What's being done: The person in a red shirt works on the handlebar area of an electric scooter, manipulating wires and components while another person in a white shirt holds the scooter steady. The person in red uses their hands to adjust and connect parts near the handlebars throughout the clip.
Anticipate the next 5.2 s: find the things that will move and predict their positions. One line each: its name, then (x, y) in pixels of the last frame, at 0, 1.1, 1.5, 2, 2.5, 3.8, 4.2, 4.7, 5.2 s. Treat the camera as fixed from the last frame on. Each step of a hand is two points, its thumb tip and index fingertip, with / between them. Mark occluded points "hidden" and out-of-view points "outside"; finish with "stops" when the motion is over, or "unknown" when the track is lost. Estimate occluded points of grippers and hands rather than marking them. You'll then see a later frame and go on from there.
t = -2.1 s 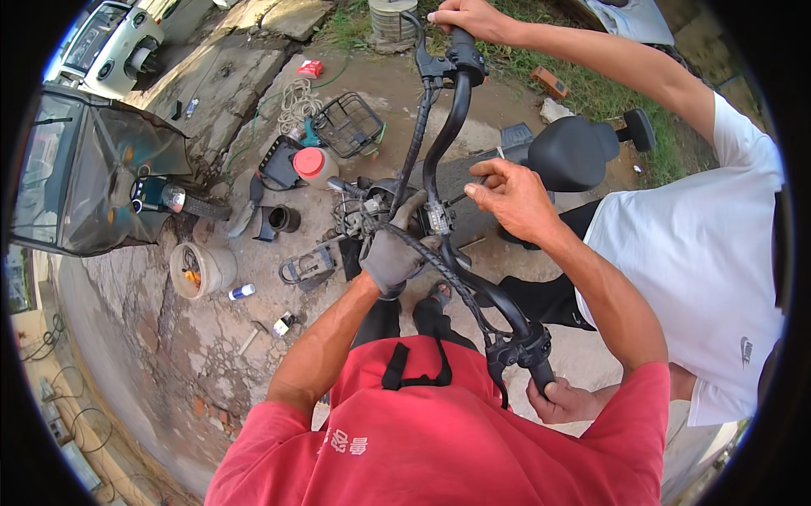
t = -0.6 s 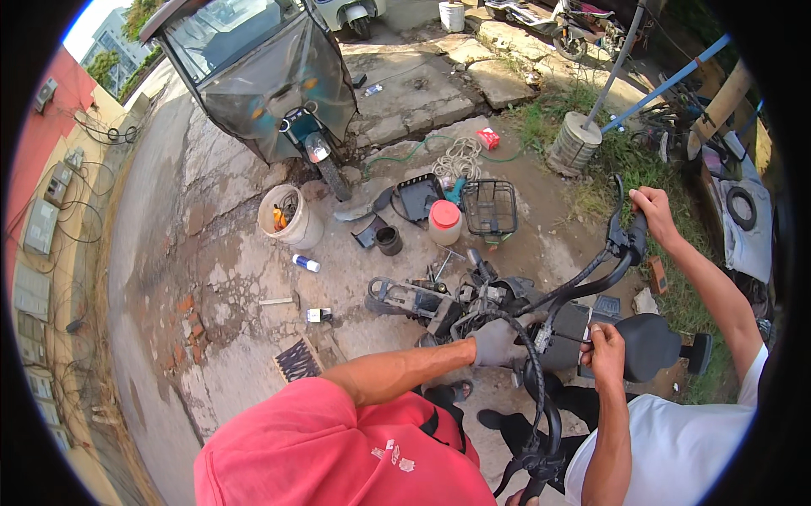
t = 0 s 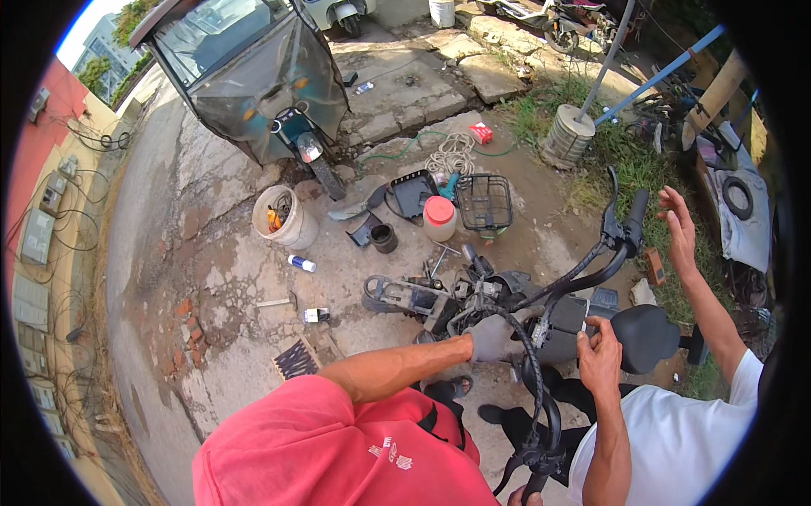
left hand: (532, 354)/(540, 308) (518, 346)/(532, 306) (522, 348)/(535, 308) (530, 352)/(539, 309) (530, 352)/(539, 310) (518, 344)/(532, 307) stops
right hand: (583, 335)/(588, 329) (583, 340)/(591, 335) (570, 342)/(576, 333) (592, 314)/(593, 313) (584, 337)/(592, 352) (580, 333)/(591, 337) (568, 338)/(570, 357) (579, 325)/(588, 317) (578, 341)/(586, 346)

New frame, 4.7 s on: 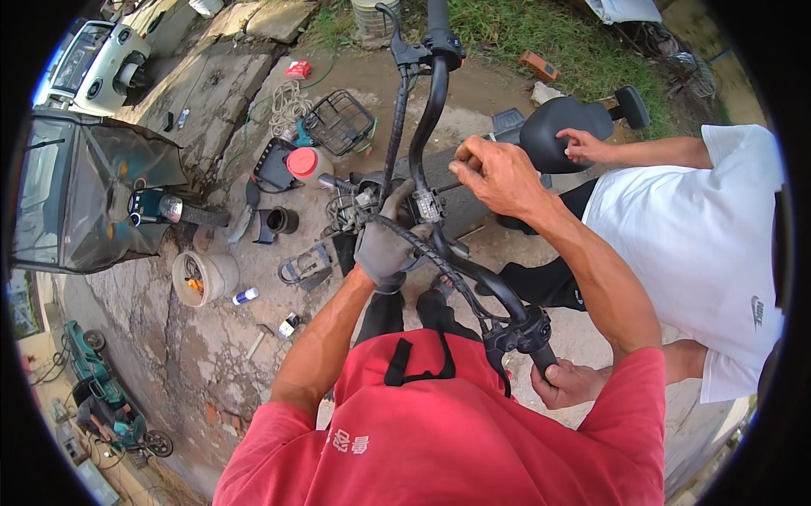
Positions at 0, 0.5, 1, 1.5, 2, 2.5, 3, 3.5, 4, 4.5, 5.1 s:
left hand: (422, 232)/(407, 187) (422, 233)/(408, 188) (422, 231)/(407, 186) (424, 232)/(408, 188) (422, 231)/(406, 187) (421, 231)/(405, 187) (434, 230)/(411, 183) (430, 227)/(409, 182) (410, 264)/(391, 225) (281, 347)/(279, 339) (211, 302)/(213, 297)
right hand: (459, 170)/(465, 156) (473, 185)/(489, 184) (482, 205)/(468, 176) (471, 204)/(466, 179) (448, 187)/(469, 180) (448, 178)/(466, 179) (456, 181)/(457, 179) (450, 165)/(453, 180) (451, 167)/(451, 180) (464, 168)/(473, 178) (471, 171)/(475, 179)

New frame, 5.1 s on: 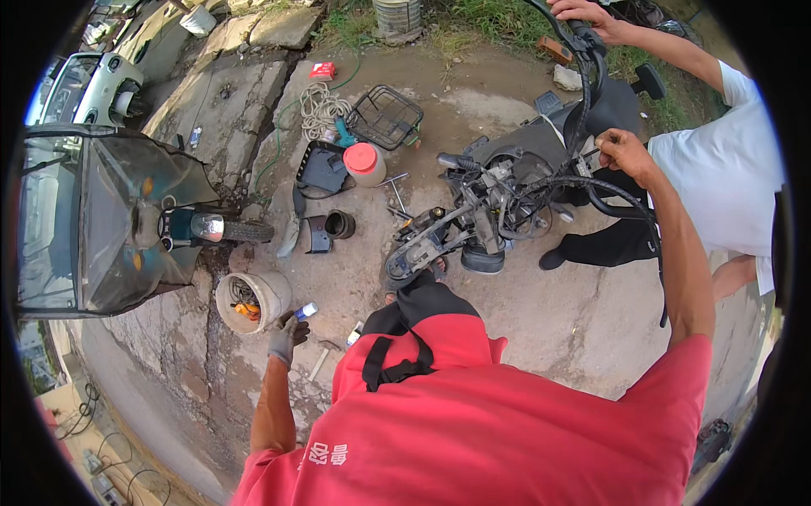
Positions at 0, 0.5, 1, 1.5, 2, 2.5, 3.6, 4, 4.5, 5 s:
black hex key: (592, 152) (624, 136) (653, 200) (657, 200) (656, 192) (658, 197) (661, 191) stops
left hand: (294, 321)/(293, 316) (316, 258)/(313, 247) (565, 90)/(577, 77) (612, 105)/(617, 94) (610, 73)/(601, 63) (624, 87)/(614, 78) (623, 79)/(609, 68) (616, 73)/(596, 55) (614, 72)/(598, 54) (611, 63)/(596, 51)
right hand: (597, 139)/(597, 146) (627, 132)/(622, 138) (658, 199)/(658, 198) (660, 203)/(661, 206) (661, 197)/(661, 203) (662, 201)/(665, 206) (662, 197)/(663, 205) (666, 200)/(667, 202) stops

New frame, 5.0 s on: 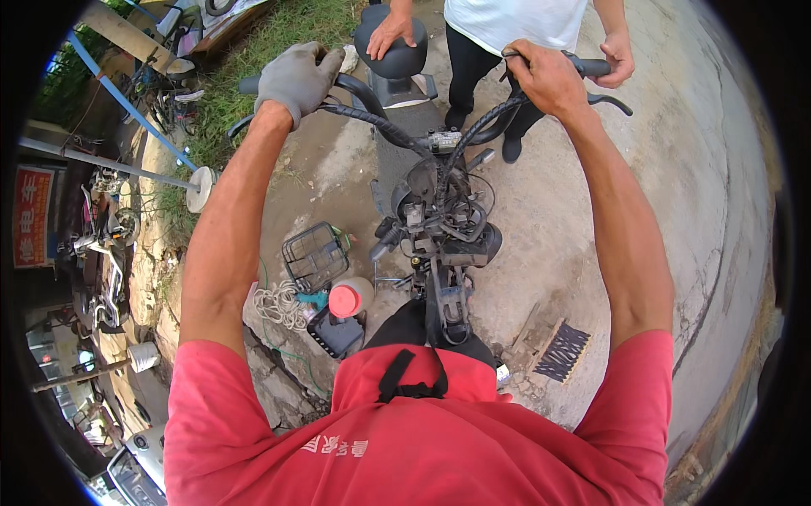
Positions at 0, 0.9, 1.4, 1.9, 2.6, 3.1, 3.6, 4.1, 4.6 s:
black hex key: (509, 54) (506, 52) (510, 51) (506, 55) (507, 55) (509, 60) (509, 53) (506, 72) (501, 87)
left hand: (341, 52)/(322, 59) (338, 54)/(316, 63) (339, 53)/(316, 63) (335, 51)/(318, 63) (341, 50)/(322, 61) (340, 52)/(323, 59) (313, 78)/(302, 66) (387, 336)/(390, 328) (517, 290)/(516, 281)
right hand: (511, 57)/(513, 53) (507, 52)/(506, 46) (511, 51)/(513, 45) (509, 57)/(511, 53) (511, 55)/(512, 52) (512, 59)/(516, 58) (512, 54)/(516, 53) (510, 64)/(511, 67) (507, 87)/(517, 83)

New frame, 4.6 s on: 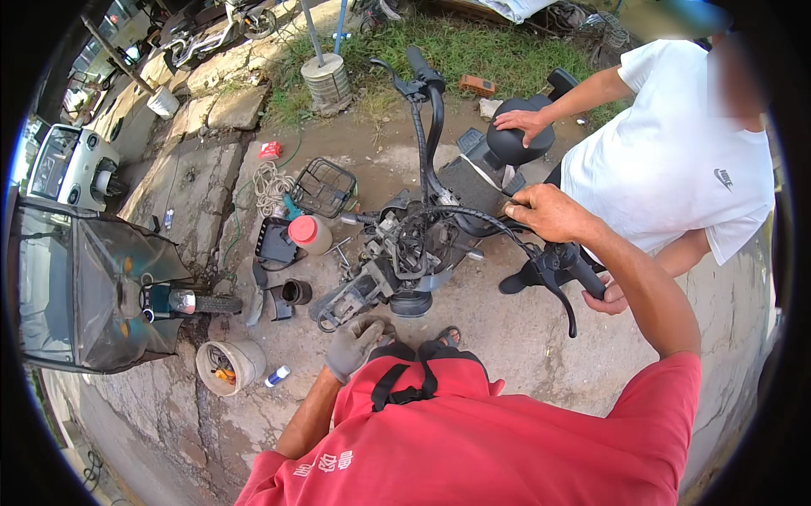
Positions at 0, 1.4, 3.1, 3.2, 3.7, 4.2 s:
black hex key: (509, 206) (456, 176) (443, 196) (444, 192) stops
left hand: (379, 325)/(387, 323) (521, 232)/(535, 223) (534, 229)/(548, 227) stops
right hand: (511, 208)/(525, 216) (458, 178)/(463, 187) (443, 186)/(447, 201) (443, 182)/(451, 198) (449, 187)/(458, 188) (455, 187)/(462, 183)

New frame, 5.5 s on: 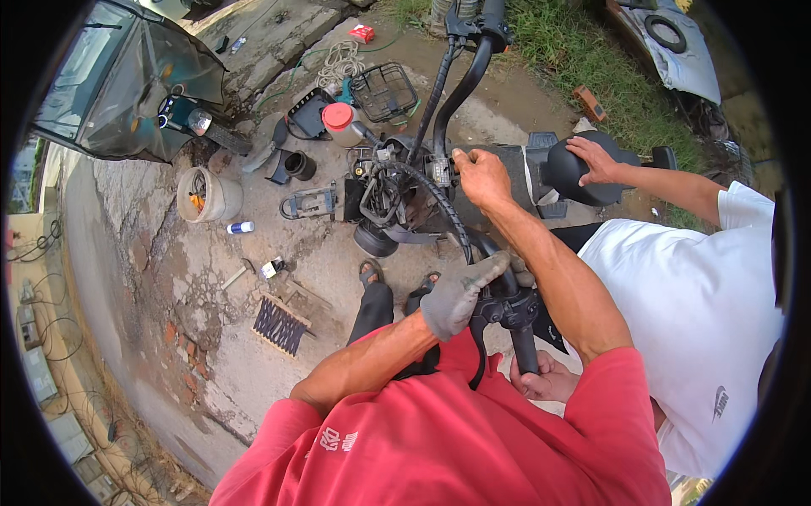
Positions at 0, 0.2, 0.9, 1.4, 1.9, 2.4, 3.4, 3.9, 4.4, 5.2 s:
black hex key: (456, 162) (463, 151) (463, 176) (460, 172) (463, 180) (459, 179) (468, 182) (473, 178) (465, 176) (465, 178)
left hand: (499, 258)/(520, 263) (501, 254)/(520, 262) (499, 255)/(519, 262) (504, 257)/(521, 262) (509, 260)/(522, 268) (509, 259)/(522, 270) (514, 268)/(525, 267) (510, 265)/(526, 271) (513, 264)/(523, 268) (515, 271)/(528, 270)
right hand: (456, 151)/(465, 171) (467, 141)/(473, 156) (466, 175)/(474, 179) (470, 183)/(472, 171) (474, 188)/(475, 179) (470, 186)/(476, 174) (473, 171)/(471, 193) (479, 172)/(477, 186) (471, 184)/(474, 180) (475, 184)/(474, 176)

